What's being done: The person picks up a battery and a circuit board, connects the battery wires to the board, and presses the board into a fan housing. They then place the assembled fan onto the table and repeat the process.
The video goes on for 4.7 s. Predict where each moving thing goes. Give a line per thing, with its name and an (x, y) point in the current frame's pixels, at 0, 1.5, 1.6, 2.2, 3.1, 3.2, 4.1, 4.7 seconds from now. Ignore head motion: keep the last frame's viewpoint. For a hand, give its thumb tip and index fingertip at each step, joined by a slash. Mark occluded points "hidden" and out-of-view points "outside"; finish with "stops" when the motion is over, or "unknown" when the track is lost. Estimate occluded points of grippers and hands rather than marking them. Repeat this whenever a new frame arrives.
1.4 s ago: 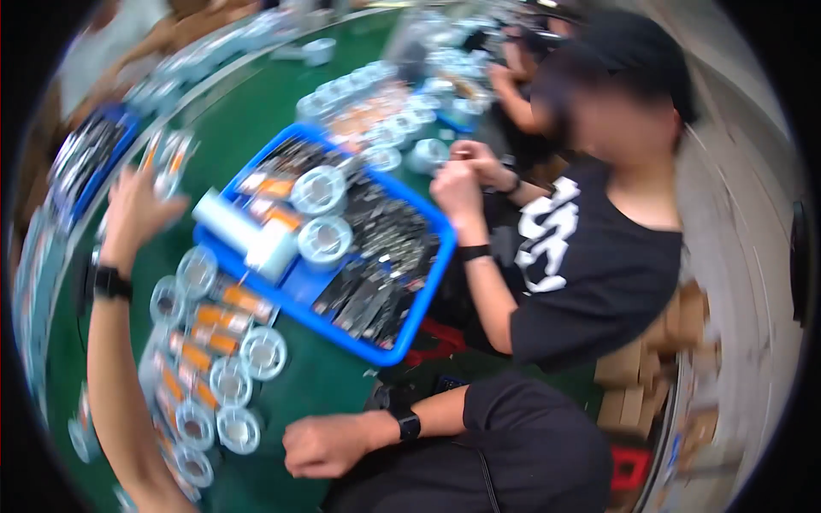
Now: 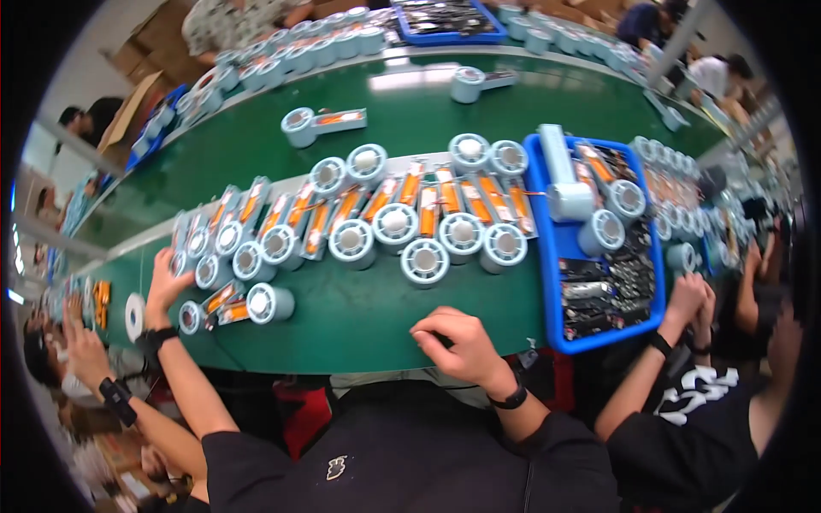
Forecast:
light blue fan housing with orange battery: (318, 124) (402, 321) (402, 315) (398, 317) (369, 306) (397, 302) (397, 302) (389, 319)
narrow black circuit board: hidden hidden hidden hidden (408, 348) (403, 347) (355, 333) (335, 326)
left hand: (192, 274)/(176, 247) (397, 329)/(414, 322) (398, 320)/(416, 315) (387, 330)/(415, 323) (385, 356)/(373, 321) (381, 343)/(381, 321) (369, 341)/(357, 310) (345, 339)/(355, 311)
right hand: (422, 334)/(419, 331) (573, 282)/(569, 258) (572, 279)/(569, 255) (554, 295)/(559, 283) (389, 357)/(389, 334) (378, 364)/(380, 344) (454, 346)/(452, 315) (391, 391)/(375, 367)

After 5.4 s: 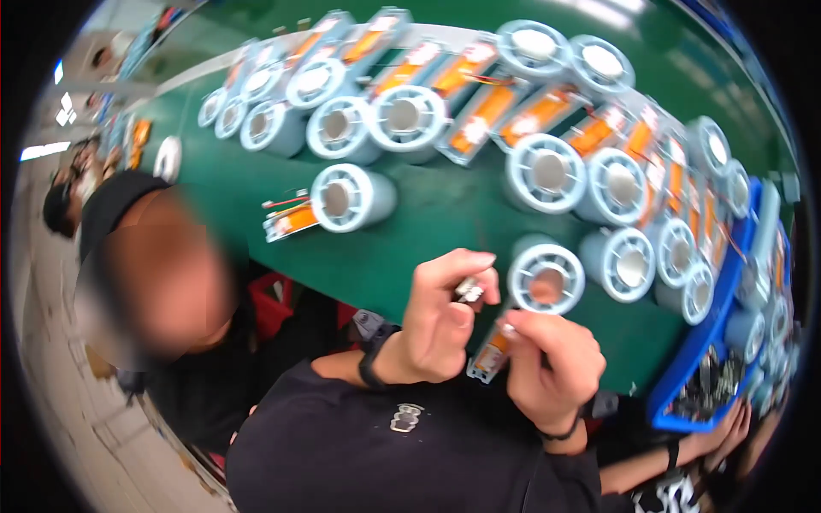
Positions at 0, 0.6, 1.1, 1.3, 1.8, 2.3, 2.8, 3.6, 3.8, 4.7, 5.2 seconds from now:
narrow black circuit board: (468, 294) (437, 275) (478, 309) (485, 312) (487, 304) (512, 302) (467, 281) (464, 274) (469, 279) (453, 269) (470, 274)
left hand: (466, 320)/(490, 252) (444, 284)/(453, 238) (482, 330)/(502, 287) (495, 336)/(509, 286) (492, 323)/(513, 285) (506, 300)/(532, 289) (466, 278)/(485, 265) (468, 284)/(483, 264) (473, 294)/(489, 270) (453, 274)/(457, 252) (467, 275)/(476, 266)
right hand: (513, 322)/(510, 317) (467, 314)/(482, 313) (499, 335)/(512, 321) (508, 320)/(514, 311) (516, 309)/(516, 304) (516, 312)/(530, 316) (487, 301)/(515, 302) (521, 354)/(511, 343) (520, 351)/(510, 342) (477, 307)/(486, 295) (479, 302)/(488, 289)

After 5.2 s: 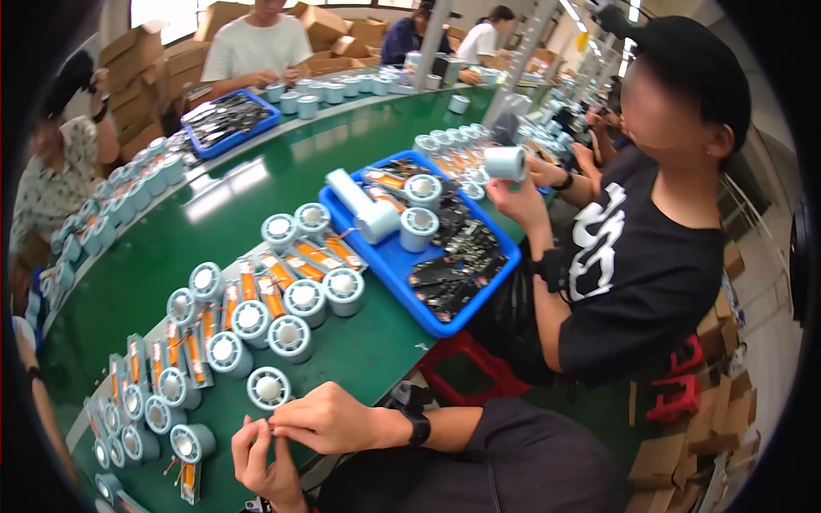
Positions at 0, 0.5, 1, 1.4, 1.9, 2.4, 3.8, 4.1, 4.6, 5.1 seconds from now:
narrow black circuit board: (271, 427) (271, 425) (285, 427) (291, 424) (281, 418) (270, 415) (258, 426) (262, 427) (258, 425) (297, 425)
left hand: (274, 430)/(263, 420) (280, 431)/(258, 417) (291, 437)/(271, 417) (301, 435)/(286, 411) (305, 438)/(293, 414) (304, 433)/(291, 416) (281, 433)/(274, 422) (284, 432)/(276, 420) (287, 434)/(271, 417) (309, 429)/(293, 405)
right hand: (279, 430)/(273, 421) (294, 428)/(303, 407) (322, 406)/(319, 401) (304, 409)/(300, 404) (309, 419)/(293, 399) (312, 419)/(288, 396) (299, 430)/(286, 421) (302, 423)/(291, 418) (295, 424)/(282, 418) (327, 405)/(314, 395)

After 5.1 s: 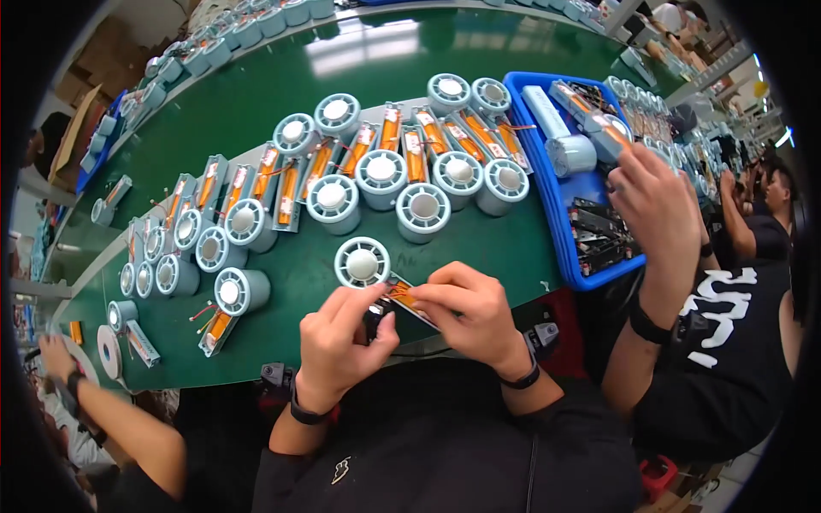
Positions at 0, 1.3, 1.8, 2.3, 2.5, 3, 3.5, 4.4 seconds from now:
light blue fan housing with orange battery: (382, 278) (403, 285) (410, 270) (375, 275) (392, 270) (401, 272) (401, 262) (408, 294)
narrow black circuit board: (378, 314) (408, 270) (436, 278) (401, 286) (406, 273) (438, 279) (443, 274) (440, 305)
left hand: (389, 323)/(387, 291) (405, 286)/(399, 280) (397, 296)/(398, 284) (371, 295)/(376, 281) (383, 296)/(391, 278) (385, 297)/(394, 276) (388, 293)/(389, 277) (383, 314)/(378, 307)
right hand: (422, 305)/(415, 289) (436, 286)/(444, 277) (421, 305)/(416, 285) (402, 297)/(409, 268) (414, 290)/(421, 272) (428, 293)/(432, 266) (426, 291)/(428, 262) (465, 281)/(442, 260)

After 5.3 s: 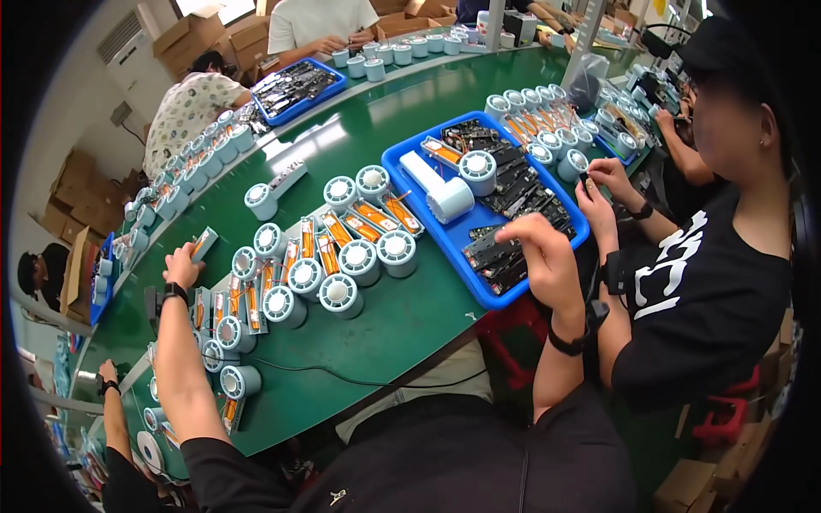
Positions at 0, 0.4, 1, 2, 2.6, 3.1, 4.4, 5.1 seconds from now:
light blue fan housing with orange battery: (195, 253) (285, 319) (341, 355) stops
narrow black circuit board: hidden hidden hidden (332, 445) (343, 382) (346, 382) (323, 390) (349, 382)
left hand: (198, 267)/(189, 252) (280, 331)/(290, 320) (319, 410)/(296, 390) (338, 436)/(324, 442) (349, 389)/(334, 358) (352, 390)/(344, 370) (341, 391)/(311, 367) (355, 388)/(339, 369)
right hand: (519, 234)/(503, 231) (519, 154)/(514, 143) (505, 206)/(501, 200) (374, 359)/(369, 354) (354, 376)/(341, 370) (361, 372)/(348, 367) (361, 387)/(376, 379) (375, 385)/(380, 374)

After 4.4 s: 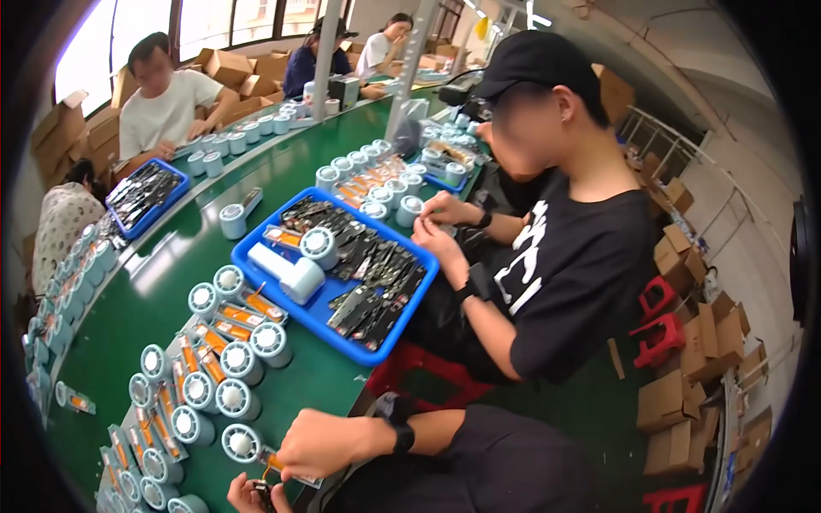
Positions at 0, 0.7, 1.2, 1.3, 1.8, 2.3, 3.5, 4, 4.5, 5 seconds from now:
narrow black circuit board: (262, 489) (280, 472) (284, 476) (284, 477) (290, 479) (288, 480) (265, 476) (281, 470) (275, 467) (281, 454)
left hand: (278, 484)/(240, 471) (289, 476)/(265, 462) (295, 482)/(270, 470) (290, 482)/(267, 471) (296, 481)/(272, 470) (291, 480)/(275, 475) (276, 484)/(258, 469) (291, 469)/(266, 454) (290, 473)/(270, 453) (291, 461)/(274, 445)
right hand: (293, 473)/(303, 461) (305, 466)/(304, 455) (285, 464)/(274, 458) (290, 464)/(276, 461) (293, 466)/(277, 466) (297, 473)/(284, 475) (277, 466)/(260, 461) (289, 456)/(273, 458) (278, 452)/(271, 452) (279, 442)/(277, 444)

